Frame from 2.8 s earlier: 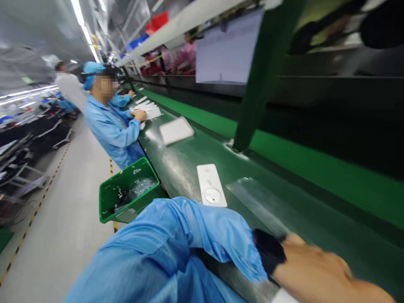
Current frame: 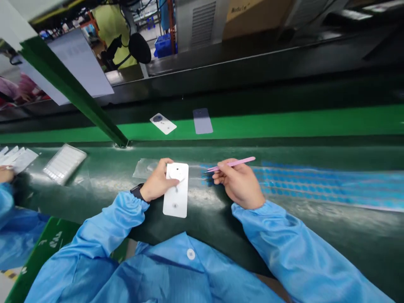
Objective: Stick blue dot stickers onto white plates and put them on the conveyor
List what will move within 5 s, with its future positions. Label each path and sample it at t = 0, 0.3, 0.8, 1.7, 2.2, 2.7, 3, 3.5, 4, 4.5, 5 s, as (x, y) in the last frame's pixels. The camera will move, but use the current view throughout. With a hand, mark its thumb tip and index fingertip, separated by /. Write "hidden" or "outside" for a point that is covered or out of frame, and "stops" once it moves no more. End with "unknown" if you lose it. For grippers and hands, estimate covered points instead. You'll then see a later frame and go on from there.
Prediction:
pink tweezers: (231, 164) (219, 154) (219, 151) (217, 156) (212, 172) (213, 172) (212, 172) (213, 173) (213, 174) (216, 172) (216, 171)
white plate: (176, 189) (181, 198) (183, 200) (186, 201) stops
blue dot sticker: hidden hidden hidden (197, 172) (190, 185) (191, 185) (191, 185) (193, 186) (194, 186) (194, 187) hidden
left hand: (178, 182)/(174, 162) (184, 190)/(184, 174) (188, 195)/(188, 182) (191, 196)/(188, 182) (192, 197)/(189, 182) (191, 196)/(188, 182) (191, 196)/(189, 183) (191, 195)/(192, 191) stops
right hand: (215, 163)/(219, 167) (202, 158)/(210, 161) (204, 156)/(210, 157) (202, 158)/(208, 165) (195, 172)/(201, 181) (196, 173)/(201, 181) (195, 173)/(201, 181) (196, 174)/(201, 181) (196, 175)/(201, 181) (197, 171)/(202, 178) (198, 171)/(204, 177)

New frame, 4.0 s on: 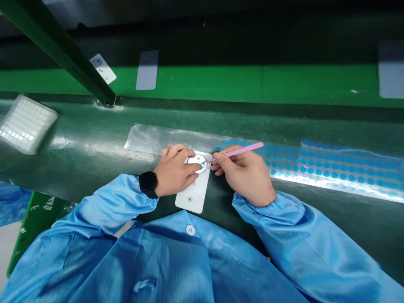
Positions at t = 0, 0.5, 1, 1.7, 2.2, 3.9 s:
pink tweezers: (237, 152) (242, 150) (242, 149) (240, 149) (246, 149) (260, 144)
white plate: (194, 182) (193, 182) (192, 181) (192, 182) (193, 178) (118, 53)
white plate: (147, 70) (147, 70) (147, 70) (147, 70) (147, 70) (58, 138)
left hand: (197, 173)/(200, 169) (195, 174)/(201, 168) (195, 174)/(201, 167) (194, 171)/(200, 165) (197, 169)/(197, 157) (54, 136)/(60, 135)
right hand: (211, 153)/(214, 160) (215, 149)/(218, 157) (216, 148)/(219, 156) (216, 148)/(218, 154) (222, 146)/(221, 152) (240, 140)/(236, 148)

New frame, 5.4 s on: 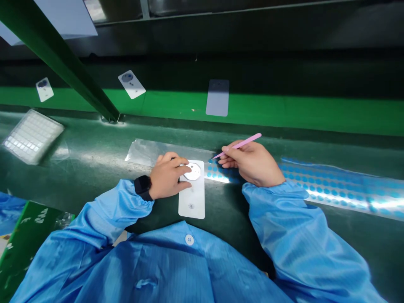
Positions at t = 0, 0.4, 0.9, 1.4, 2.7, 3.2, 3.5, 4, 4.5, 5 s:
pink tweezers: (237, 146) (227, 157) (226, 161) (227, 161) (230, 160) (230, 159) (230, 159) (241, 159) (240, 149) (238, 140)
white plate: (192, 189) (190, 189) (190, 189) (189, 189) (192, 188) (194, 188) (195, 188) (193, 190) (174, 186) (187, 97)
white plate: (218, 98) (218, 98) (218, 98) (218, 98) (218, 98) (218, 98) (218, 98) (218, 98) (218, 98) (121, 86)
blue dot sticker: (211, 161) (199, 172) (198, 173) (198, 174) hidden hidden hidden (197, 172) (189, 165) hidden
left hand: (189, 186)/(190, 173) (189, 184)/(192, 176) (191, 188)/(192, 178) (191, 189)/(191, 178) (189, 188)/(197, 175) (188, 187)/(196, 174) (188, 186)/(196, 174) (193, 189)/(194, 172) (149, 119)/(148, 109) (138, 96)/(130, 94)
right hand: (216, 145)/(224, 153) (207, 158)/(213, 164) (205, 161)/(210, 168) (205, 162)/(211, 168) (208, 159)/(213, 165) (209, 159)/(214, 163) (208, 159)/(214, 163) (227, 156)/(224, 167) (184, 206)/(179, 184) (184, 118)/(187, 113)

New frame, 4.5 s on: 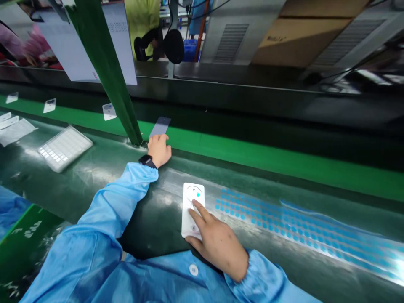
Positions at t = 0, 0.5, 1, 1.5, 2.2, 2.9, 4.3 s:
pink tweezers: (246, 187) (244, 179) (242, 172) (262, 180) (244, 177) (236, 188) (230, 194)
white plate: (193, 210) (207, 139) (225, 135) stops
white plate: (160, 128) (156, 126) (166, 120) (185, 206) (196, 221) (197, 221) (197, 224)
left hand: (167, 147)/(167, 140) (159, 128)/(153, 125) (160, 116)/(163, 112) (184, 204)/(186, 199) (197, 212)/(197, 202) (197, 219)/(196, 200) (197, 216)/(198, 207)
right hand: (192, 237)/(187, 212) (197, 152)/(199, 148) (235, 171)/(234, 167) (252, 170)/(242, 178) (224, 177)/(227, 182) (221, 189)/(223, 197) (210, 194)/(215, 203)

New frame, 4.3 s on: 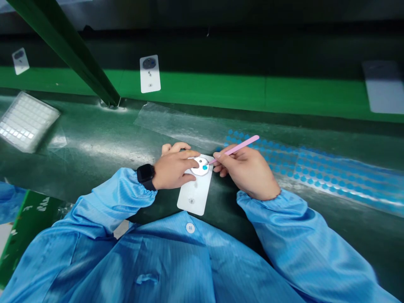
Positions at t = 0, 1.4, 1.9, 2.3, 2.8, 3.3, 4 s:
pink tweezers: (234, 150) (237, 150) (238, 150) (234, 156) (237, 153) (243, 148) (250, 143)
white plate: (196, 183) (194, 184) (192, 183) (193, 184) (193, 184) (191, 184) (189, 193)
blue dot sticker: (205, 167) hidden hidden hidden hidden hidden (199, 180)
left hand: (194, 178)/(196, 169) (194, 178)/(203, 172) (194, 178)/(201, 169) (194, 177)/(201, 170) (194, 177)/(202, 171) (192, 176)/(201, 171) (197, 196)/(200, 176)
right hand: (209, 153)/(214, 162) (211, 152)/(217, 159) (212, 153)/(218, 160) (213, 160)/(215, 165) (213, 156)/(217, 162) (217, 151)/(223, 156) (234, 143)/(230, 151)

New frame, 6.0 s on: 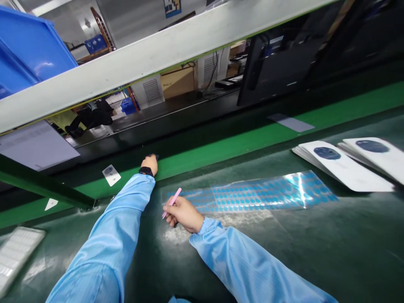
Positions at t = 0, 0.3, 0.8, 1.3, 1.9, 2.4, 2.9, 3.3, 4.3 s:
pink tweezers: (172, 203) (173, 202) (173, 201) (176, 194) (176, 193) (165, 200) (169, 209) stops
white plate: (155, 157) (147, 163) (129, 175) (128, 249) (145, 246) (146, 248) stops
blue dot sticker: hidden hidden hidden hidden hidden (156, 222) (158, 231) stops
left hand: (158, 164)/(154, 160) (151, 167)/(147, 164) (132, 169)/(135, 165) (143, 242)/(144, 237) (159, 249)/(156, 230) (161, 251)/(160, 239) (161, 252)/(162, 242) (160, 252)/(162, 242) (161, 250)/(165, 237)
right hand: (160, 208)/(166, 208) (160, 208)/(167, 208) (160, 209)/(167, 210) (162, 199)/(170, 200) (168, 200)/(170, 202) (153, 206)/(165, 210) (156, 215)/(166, 222) stops

